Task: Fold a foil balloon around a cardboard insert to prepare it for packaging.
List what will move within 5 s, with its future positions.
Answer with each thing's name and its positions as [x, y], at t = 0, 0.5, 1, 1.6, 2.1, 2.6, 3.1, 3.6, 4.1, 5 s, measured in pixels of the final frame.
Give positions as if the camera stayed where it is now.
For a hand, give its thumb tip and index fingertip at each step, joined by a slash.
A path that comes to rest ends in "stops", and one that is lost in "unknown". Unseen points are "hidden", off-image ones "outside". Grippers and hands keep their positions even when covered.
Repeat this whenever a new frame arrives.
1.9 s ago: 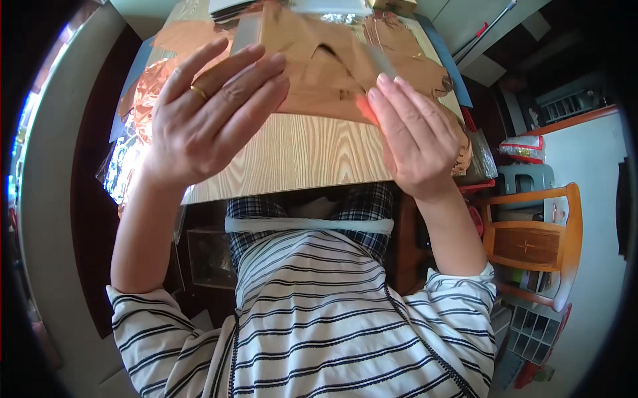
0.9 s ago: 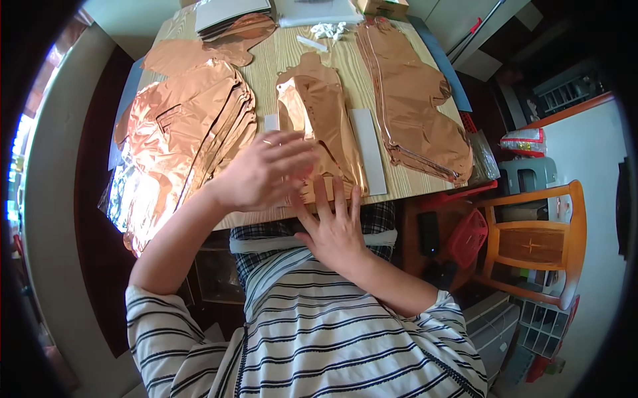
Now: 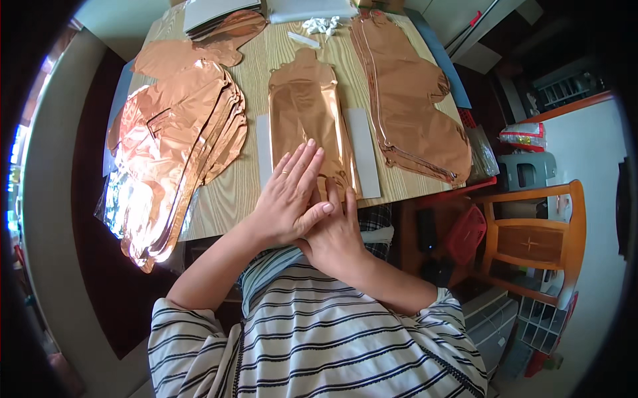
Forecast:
copper foil balloon: [312, 127] [309, 129] [308, 125] [309, 128] [313, 132] [320, 155] [299, 147] [298, 149] [300, 148] [299, 141]
grey cardboard insert: [317, 156] [317, 156] [317, 156] [317, 156] [317, 156] [318, 186] [396, 128] [299, 187] stops
left hand: [331, 206]/[319, 149] [338, 215]/[334, 162] [341, 218]/[341, 168] [343, 222]/[346, 172] [331, 228]/[342, 183] [305, 232]/[323, 204] [301, 213]/[302, 192] [306, 219]/[316, 195] [296, 218]/[302, 195] [256, 192]/[248, 164]
right hand: [299, 235]/[296, 192] [354, 191]/[353, 163] [343, 152]/[344, 111] [287, 136]/[272, 108] [306, 110]/[301, 85] [371, 207]/[373, 219] [430, 155]/[427, 161] [367, 210]/[374, 198] [344, 209]/[335, 195] [353, 197]/[339, 183]

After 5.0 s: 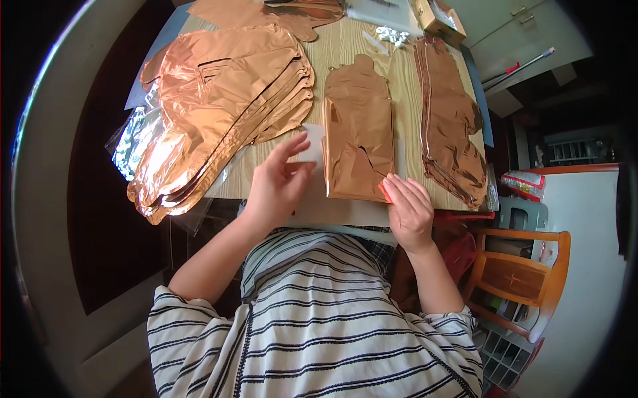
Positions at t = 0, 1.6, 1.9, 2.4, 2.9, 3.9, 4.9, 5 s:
copper foil balloon: [359, 131] [362, 119] [366, 118] [370, 120] [369, 121] [370, 121] [370, 127] [371, 127]
left hand: [309, 166]/[306, 137] [322, 141]/[314, 105] [323, 138]/[322, 100] [325, 158]/[339, 140] [325, 159]/[337, 142] [354, 163]/[365, 133] [344, 164]/[356, 123] [344, 164]/[355, 123]
right hand: [393, 196]/[386, 179] [330, 165]/[344, 126] [326, 165]/[344, 126] [328, 164]/[349, 128] [328, 162]/[348, 126] [349, 172]/[381, 139] [376, 192]/[406, 160] [380, 195]/[409, 164]

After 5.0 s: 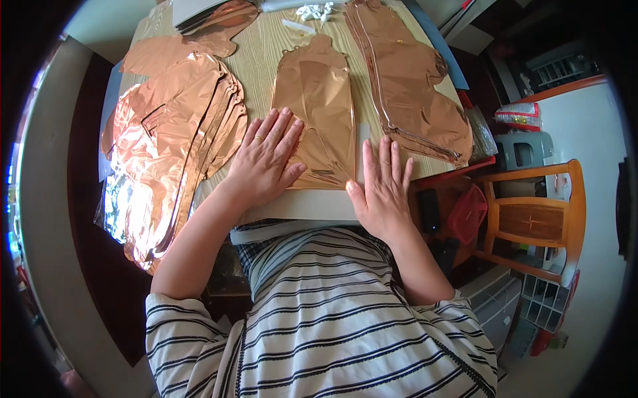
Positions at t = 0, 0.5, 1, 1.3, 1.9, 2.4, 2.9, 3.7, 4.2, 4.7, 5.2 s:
copper foil balloon: [316, 117] [317, 120] [318, 161] [321, 166] [323, 193] [325, 207] [332, 269] [325, 240] [316, 168] [317, 176] [310, 189]
grey cardboard insert: [307, 173] [311, 176] [325, 214] [326, 218] [327, 247] [328, 260] [334, 294] [328, 257] [311, 186] [311, 193] [312, 203]
left hand: [301, 165]/[298, 120] [302, 169]/[299, 124] [310, 219]/[302, 171] [270, 193]/[246, 150] [294, 216]/[261, 161] [280, 236]/[278, 203] [283, 288]/[270, 277] [264, 215]/[258, 202] [308, 177]/[301, 132] [318, 194]/[312, 149] [298, 156]/[294, 151]
right hand: [350, 184]/[370, 141] [368, 200]/[370, 201] [361, 209]/[350, 198] [363, 207]/[358, 200] [370, 206]/[362, 184] [373, 214]/[373, 173] [392, 256]/[393, 245] [366, 187]/[368, 187] [339, 138]/[348, 135] [362, 201]/[370, 215] [354, 202]/[359, 207]

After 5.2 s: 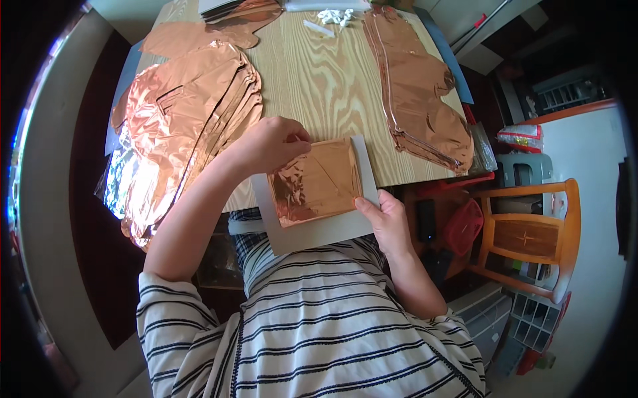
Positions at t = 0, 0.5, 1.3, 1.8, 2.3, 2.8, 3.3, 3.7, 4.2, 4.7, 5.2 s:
copper foil balloon: [315, 182] [318, 180] [321, 158] [319, 156] [314, 158] [311, 156] [306, 157] [313, 153] [317, 153] stops
grey cardboard insert: [316, 195] [319, 190] [323, 173] [319, 173] [311, 173] [311, 173] [311, 173] [311, 173] [316, 172] [374, 207] [353, 81]
left hand: [307, 148]/[303, 144] [308, 149]/[304, 146] [302, 128]/[303, 110] [314, 176]/[307, 132] [308, 176]/[308, 134] [323, 173]/[298, 129] [317, 183]/[288, 137] [328, 169]/[303, 128] [325, 167]/[305, 127] [326, 168]/[303, 124] [332, 178]/[308, 126]
right hand: [356, 198]/[360, 205] [362, 197]/[362, 196] [362, 175]/[382, 156] [363, 173]/[383, 153] [306, 158]/[323, 116] [310, 163]/[320, 117] [308, 162]/[322, 117] [310, 155]/[326, 110] [372, 194]/[365, 198] [430, 217]/[419, 211] [403, 105]/[402, 107]

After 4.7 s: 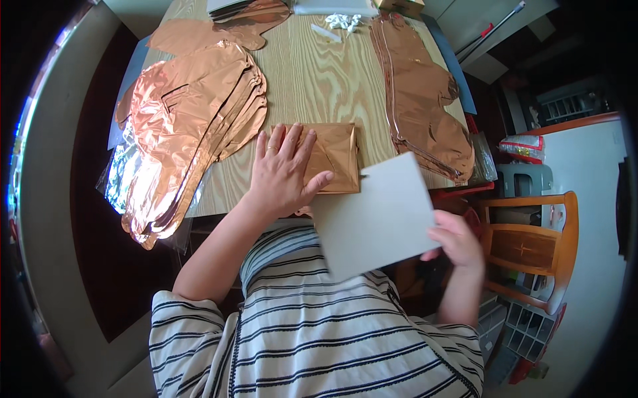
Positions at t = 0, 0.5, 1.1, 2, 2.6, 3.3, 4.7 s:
copper foil balloon: [320, 159] [323, 161] [322, 161] [320, 157] [324, 153] [327, 146] [317, 146]
grey cardboard insert: [374, 215] [360, 89] [319, 145] [319, 145] [322, 138] [306, 136] [306, 136]
left hand: [328, 174]/[309, 129] [335, 184]/[313, 131] [331, 183]/[308, 133] [327, 173]/[304, 129] [334, 170]/[309, 126] [321, 164]/[302, 122] [273, 121]/[283, 100]
right hand: [429, 227]/[418, 221] [408, 114]/[407, 116] [371, 125]/[372, 122] [349, 124]/[351, 133] [348, 117]/[355, 128] [343, 109]/[355, 100] unknown

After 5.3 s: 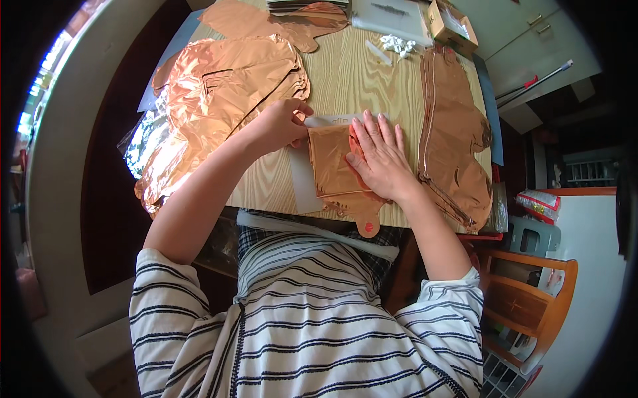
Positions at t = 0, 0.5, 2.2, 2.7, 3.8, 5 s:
left hand: [305, 131]/[309, 116] [305, 129]/[304, 119] [326, 166]/[316, 134] [327, 134]/[313, 125] [341, 127]/[336, 126] [313, 136]/[308, 121]

